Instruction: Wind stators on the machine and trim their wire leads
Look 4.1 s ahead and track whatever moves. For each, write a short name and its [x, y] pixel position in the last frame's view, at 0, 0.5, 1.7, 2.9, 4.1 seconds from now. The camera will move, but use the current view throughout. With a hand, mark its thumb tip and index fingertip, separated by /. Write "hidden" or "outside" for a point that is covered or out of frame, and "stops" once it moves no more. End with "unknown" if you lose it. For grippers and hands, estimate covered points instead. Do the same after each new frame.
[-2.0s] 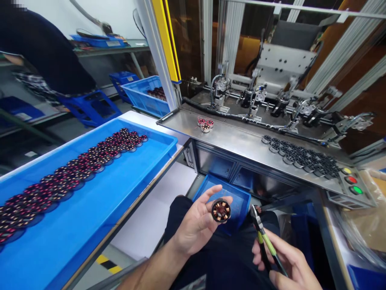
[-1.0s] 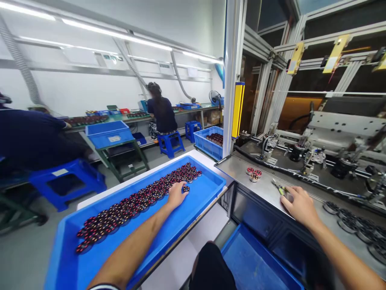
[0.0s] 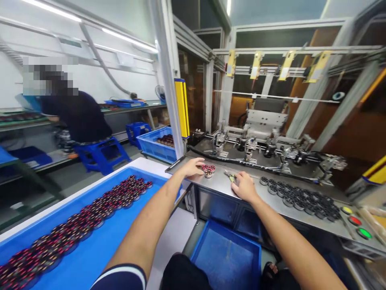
green-handled wire cutters: [233, 178] [234, 180] [239, 184] stops
red-wound stator: [204, 168] [190, 160] [253, 278] [250, 274] [251, 285]
left hand: [206, 164]/[206, 162] [193, 157]/[192, 156] outside/[257, 268] outside/[247, 251] outside/[257, 268]
right hand: [233, 183]/[235, 177] [233, 183]/[236, 178] outside outside outside/[264, 282]

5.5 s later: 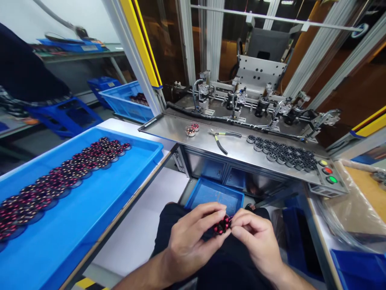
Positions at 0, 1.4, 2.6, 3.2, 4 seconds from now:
red-wound stator: [221, 225] [218, 228] [223, 243] [228, 231] [232, 225]
left hand: [224, 227]/[226, 216] [224, 235]/[224, 219] [234, 266]/[237, 234] [234, 243]/[229, 221] [210, 238]/[217, 225]
right hand: [232, 228]/[232, 234] [233, 239]/[241, 258] [234, 262]/[234, 262] [247, 237]/[239, 241] [248, 219]/[243, 230]

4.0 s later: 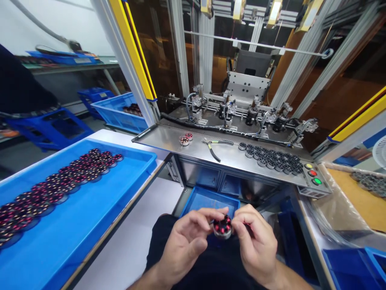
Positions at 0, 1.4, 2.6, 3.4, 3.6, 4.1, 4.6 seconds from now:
red-wound stator: [223, 227] [221, 235] [223, 229] [223, 244] [222, 240] [224, 251] [225, 224]
left hand: [202, 241]/[208, 228] [211, 243]/[221, 225] [223, 243]/[221, 227] [207, 211]/[228, 225] [220, 226]/[235, 241] [221, 215]/[241, 256] [225, 240]/[227, 210]
right hand: [238, 222]/[233, 232] [230, 221]/[228, 239] [236, 236]/[230, 235] [239, 232]/[238, 245] [241, 231]/[239, 243] [240, 233]/[239, 242] [243, 218]/[240, 225]

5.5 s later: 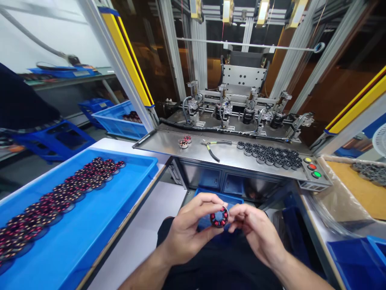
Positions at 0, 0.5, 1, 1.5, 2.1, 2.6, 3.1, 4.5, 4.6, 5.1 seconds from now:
green-handled wire cutters: [210, 146] [210, 146] [210, 146] [210, 146] [210, 146] [210, 146] [210, 146] [225, 245] [227, 247] [224, 243]
red-wound stator: [219, 217] [228, 231] [227, 220] [226, 220] [228, 225] [227, 228] [210, 225] [190, 211] [199, 211] [205, 217]
left hand: [219, 230]/[222, 208] [222, 239]/[225, 208] [230, 232]/[230, 207] [228, 233]/[229, 212] [230, 235]/[231, 218] [226, 239]/[229, 222] [210, 233]/[213, 220] [192, 221]/[189, 204] [200, 221]/[197, 204] [207, 226]/[204, 208]
right hand: [245, 215]/[230, 218] [237, 228]/[227, 231] [237, 233]/[232, 224] [240, 217]/[241, 228] [231, 231]/[235, 232] [241, 214]/[244, 224] [221, 230]/[221, 233] [221, 258]/[218, 233] [220, 263]/[218, 233] [224, 253]/[216, 226]

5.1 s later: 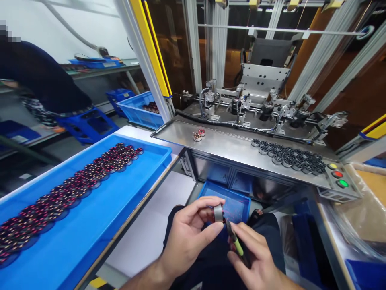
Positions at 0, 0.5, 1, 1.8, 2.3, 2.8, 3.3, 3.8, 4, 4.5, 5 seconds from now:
green-handled wire cutters: [237, 243] [237, 244] [238, 244] [242, 223] [250, 261] [248, 263] [249, 263] [253, 238] [252, 237] [240, 159] [228, 141]
red-wound stator: [219, 213] [218, 217] [218, 222] [222, 223] [221, 224] [223, 230] [222, 228] [206, 219] [201, 212] [200, 212] [104, 180]
left hand: [221, 223]/[219, 205] [212, 222]/[218, 215] [214, 228]/[220, 221] [219, 239]/[223, 227] [214, 229]/[225, 222] [215, 235]/[217, 226] [214, 236]/[215, 223] [195, 228]/[204, 193] [191, 219]/[203, 192] [193, 227]/[195, 195] [109, 175]/[107, 172]
right hand: [234, 253]/[229, 225] [240, 254]/[230, 223] [241, 254]/[230, 223] [241, 247]/[234, 215] outside/[242, 244] outside/[237, 244] outside/[234, 243] [262, 273]/[250, 228] [261, 264]/[251, 224] [243, 172]/[240, 152] [229, 146]/[233, 140]

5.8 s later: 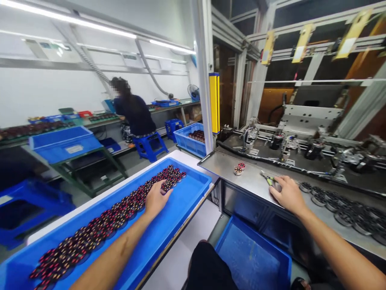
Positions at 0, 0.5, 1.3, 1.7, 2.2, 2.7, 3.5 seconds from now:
green-handled wire cutters: [271, 181] [274, 183] [283, 194] stops
copper-wound stator: [238, 171] [238, 171] [258, 260] outside outside outside outside
left hand: [171, 186]/[167, 180] [238, 171]/[236, 167] [261, 272]/[268, 257] outside/[290, 287] outside/[292, 275] outside outside
right hand: [271, 186]/[273, 179] [271, 187]/[275, 182] [278, 279]/[280, 288] outside outside outside outside

